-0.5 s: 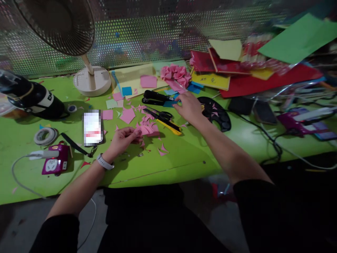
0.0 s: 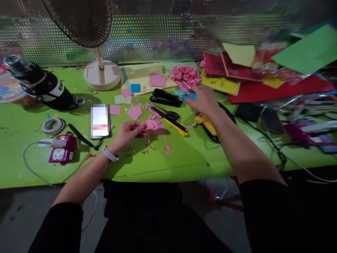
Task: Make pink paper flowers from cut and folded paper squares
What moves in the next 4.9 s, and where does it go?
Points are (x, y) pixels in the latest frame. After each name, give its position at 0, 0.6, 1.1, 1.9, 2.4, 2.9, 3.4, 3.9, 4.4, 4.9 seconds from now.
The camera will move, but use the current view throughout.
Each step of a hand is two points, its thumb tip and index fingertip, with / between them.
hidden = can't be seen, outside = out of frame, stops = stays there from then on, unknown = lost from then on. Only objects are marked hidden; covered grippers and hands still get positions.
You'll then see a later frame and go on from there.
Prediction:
black stapler: (166, 98) (173, 94) (159, 154) (163, 136) (164, 136) (164, 138) stops
folded pink paper flower: (150, 125) (135, 111) (137, 113) (145, 132) (146, 139) stops
left hand: (147, 127)/(146, 129) (133, 111)/(133, 114) (135, 113)/(135, 117) (145, 131)/(143, 135) (149, 137)/(145, 140) (149, 137)/(146, 137) stops
right hand: (185, 99)/(184, 92) (172, 103)/(177, 95) (161, 157)/(159, 152) (164, 140)/(160, 133) (163, 140)/(160, 133) (155, 128)/(156, 126) (137, 120)/(141, 122) (142, 120)/(144, 124) stops

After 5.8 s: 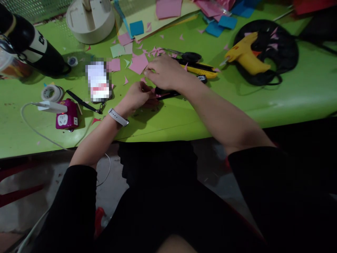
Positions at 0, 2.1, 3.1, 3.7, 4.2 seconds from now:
black stapler: (171, 93) (171, 88) (176, 88) stops
folded pink paper flower: (153, 92) (151, 95) (152, 59) (150, 53) (151, 55)
left hand: (157, 93)/(155, 92) (167, 50)/(168, 49) (149, 65)/(144, 68) (151, 53)/(145, 63) (150, 56)/(146, 64)

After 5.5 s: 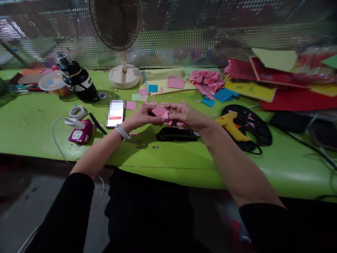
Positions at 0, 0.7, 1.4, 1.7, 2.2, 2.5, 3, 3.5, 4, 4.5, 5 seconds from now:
left hand: (167, 124)/(164, 118) (169, 120)/(164, 119) (168, 126)/(164, 119) (167, 127)/(164, 120) (165, 124)/(163, 120) (167, 123)/(164, 121) (167, 113)/(163, 115) (158, 110)/(158, 100) (161, 115)/(159, 107) (161, 111)/(160, 105) (158, 108)/(160, 104)
right hand: (163, 119)/(160, 111) (165, 119)/(162, 111) (164, 120)/(161, 111) (162, 120)/(159, 112) (163, 119)/(160, 112) (165, 122)/(157, 109) (165, 116)/(160, 100) (160, 116)/(160, 95) (163, 111)/(164, 96) (165, 109)/(164, 97) (163, 108)/(162, 101)

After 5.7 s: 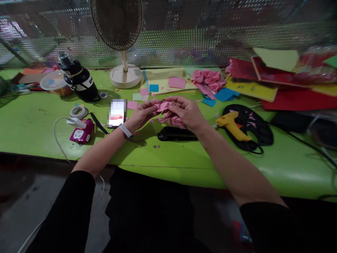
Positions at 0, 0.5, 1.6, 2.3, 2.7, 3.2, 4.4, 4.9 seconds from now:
left hand: (158, 108)/(160, 103) (159, 109)/(161, 104) (158, 108)/(160, 103) (159, 108)/(159, 100) (160, 108)/(159, 99) (159, 108)/(159, 107) (161, 106)/(159, 97) (160, 106)/(158, 96)

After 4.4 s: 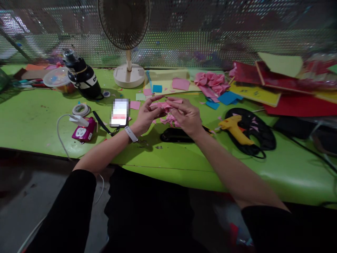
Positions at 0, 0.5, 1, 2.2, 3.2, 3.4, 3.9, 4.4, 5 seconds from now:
folded pink paper flower: (166, 106) (166, 105) (167, 108) (167, 104) (170, 106) stops
left hand: (164, 107)/(163, 98) (164, 107)/(162, 97) (166, 107)/(165, 98) (161, 105)/(160, 98) (165, 106)/(165, 99) (160, 100)/(164, 96) (162, 102)/(166, 100) (162, 101)/(165, 104) (159, 102)/(165, 105)
right hand: (169, 109)/(163, 104) (167, 111)/(162, 106) (173, 106)/(169, 103) (175, 103)/(171, 101) (171, 107)/(167, 104) (170, 105)/(171, 103) (170, 107)/(171, 104) stops

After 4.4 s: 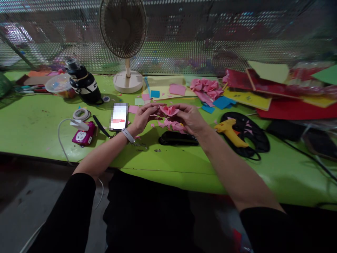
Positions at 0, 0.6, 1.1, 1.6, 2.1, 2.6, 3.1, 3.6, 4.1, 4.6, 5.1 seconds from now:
folded pink paper flower: (169, 110) (169, 111) (168, 111) (167, 112) (167, 113) (166, 114) (166, 114) (165, 114) (163, 115) (165, 111) (166, 110)
left hand: (160, 106)/(163, 108) (158, 106)/(163, 109) (162, 112)/(165, 108) (160, 113)/(164, 108) (159, 114)/(164, 109) (159, 114)/(163, 110) (163, 115)/(162, 117) (164, 119)/(162, 118) (159, 122)/(165, 110) (162, 113)/(161, 117) (159, 113)/(163, 107)
right hand: (168, 113)/(169, 110) (168, 113)/(169, 110) (167, 112)/(168, 110) (167, 112)/(165, 109) (171, 113)/(164, 111) (169, 114)/(163, 112) (169, 116)/(164, 116) (167, 119)/(161, 119) (163, 129)/(157, 112) (167, 116)/(163, 111) (165, 110)/(168, 108)

